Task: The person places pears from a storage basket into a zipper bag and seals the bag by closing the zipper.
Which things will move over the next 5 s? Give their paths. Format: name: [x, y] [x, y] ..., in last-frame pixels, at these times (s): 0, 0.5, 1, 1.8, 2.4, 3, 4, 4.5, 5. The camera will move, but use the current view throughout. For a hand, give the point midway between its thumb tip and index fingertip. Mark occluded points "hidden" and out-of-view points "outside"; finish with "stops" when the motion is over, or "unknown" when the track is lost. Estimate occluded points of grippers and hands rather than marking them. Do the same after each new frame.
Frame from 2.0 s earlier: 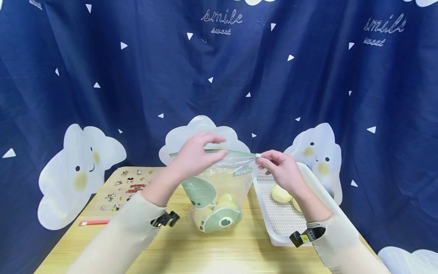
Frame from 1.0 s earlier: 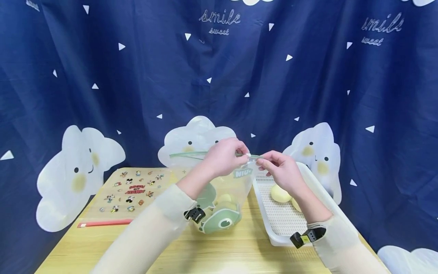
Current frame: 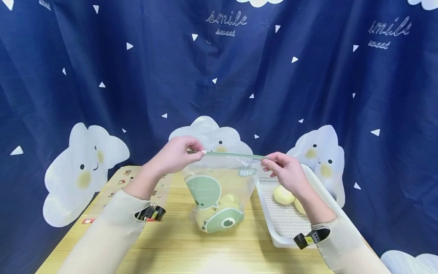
green-printed zipper bag with pears: [220, 192] [220, 190] [221, 188] [218, 181] [221, 181] [225, 150] [230, 151] stops
red-zipper Mickey Mouse bag: [120, 185] [120, 185] [120, 185] [120, 185] [120, 185] [120, 185] [120, 185] [120, 185] [148, 184]
left hand: [201, 155] [182, 154] [180, 167] [183, 166] [190, 174] [196, 149] [188, 152] [162, 184] [136, 219]
right hand: [262, 162] [264, 163] [262, 165] [253, 176] [244, 181] [246, 157] [256, 163] [259, 186] [255, 203]

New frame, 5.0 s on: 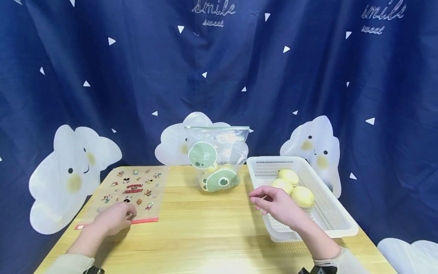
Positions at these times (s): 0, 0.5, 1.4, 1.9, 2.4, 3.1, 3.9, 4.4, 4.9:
red-zipper Mickey Mouse bag: [130, 192] [130, 203] [201, 220] [199, 223] [207, 212] [209, 214] [198, 223] [193, 224] [186, 220]
left hand: [131, 221] [152, 214] [218, 176] [220, 176] [188, 175] [196, 173] stops
right hand: [249, 200] [248, 199] [219, 190] [224, 187] [247, 179] [243, 175] [259, 160] [269, 173] [274, 190]

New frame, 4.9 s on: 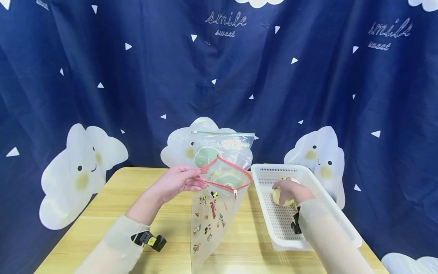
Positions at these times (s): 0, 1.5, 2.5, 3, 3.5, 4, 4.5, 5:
red-zipper Mickey Mouse bag: [215, 209] [215, 209] [215, 211] [213, 199] stops
yellow pear: [283, 196] [265, 156] [233, 174] [230, 186] [208, 218] [206, 215] stops
left hand: [201, 176] [203, 177] [210, 172] [212, 160] [208, 164] [203, 167] stops
right hand: [279, 197] [263, 151] [226, 171] [234, 160] [265, 153] [279, 162] [287, 180] [292, 198]

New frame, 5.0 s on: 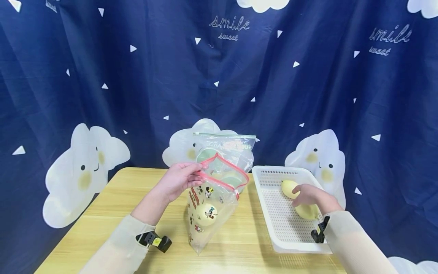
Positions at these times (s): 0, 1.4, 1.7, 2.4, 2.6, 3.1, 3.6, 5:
yellow pear: [307, 209] [296, 194] [292, 182] [285, 161] [281, 158] [271, 152] [254, 155] [229, 205]
left hand: [203, 168] [203, 169] [204, 169] [204, 169] [204, 169] [204, 169] [204, 169] [212, 163]
right hand: [293, 200] [290, 193] [287, 179] [280, 159] [276, 157] [264, 153] [246, 156] [239, 161]

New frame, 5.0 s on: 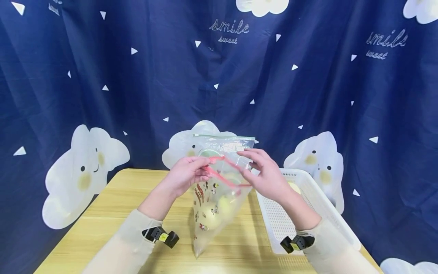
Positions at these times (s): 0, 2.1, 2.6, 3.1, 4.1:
red-zipper Mickey Mouse bag: [215, 202] [205, 204] stops
yellow pear: [208, 215] [193, 217] stops
yellow pear: [229, 205] [213, 217] stops
yellow pear: [294, 189] [286, 187] [286, 187] [289, 180] [274, 165]
left hand: [212, 165] [198, 168] stops
right hand: [238, 162] [288, 190] [287, 189] [289, 179] [273, 167]

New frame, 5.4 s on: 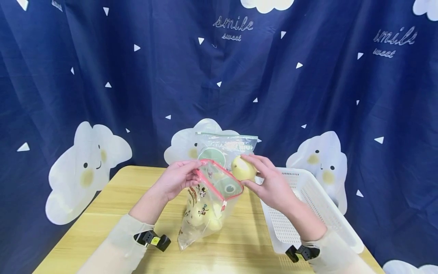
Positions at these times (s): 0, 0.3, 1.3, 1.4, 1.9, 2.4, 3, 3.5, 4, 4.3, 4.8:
red-zipper Mickey Mouse bag: [207, 202] [207, 202] [200, 203] [199, 203] [199, 202] [204, 199] [229, 205] [231, 206] [229, 199] stops
yellow pear: [244, 168] [232, 173] [212, 207] [212, 207] [210, 206] [217, 192] [230, 194] [232, 194] hidden hidden hidden
left hand: [203, 166] [203, 165] [200, 165] [201, 165] [202, 166] [196, 168] [203, 188] [204, 181] [197, 168] [188, 174] [190, 176]
right hand: [241, 171] [228, 174] [227, 200] [223, 207] [211, 215] [234, 192] [256, 176] [260, 180] [269, 178] [269, 182] [269, 182]

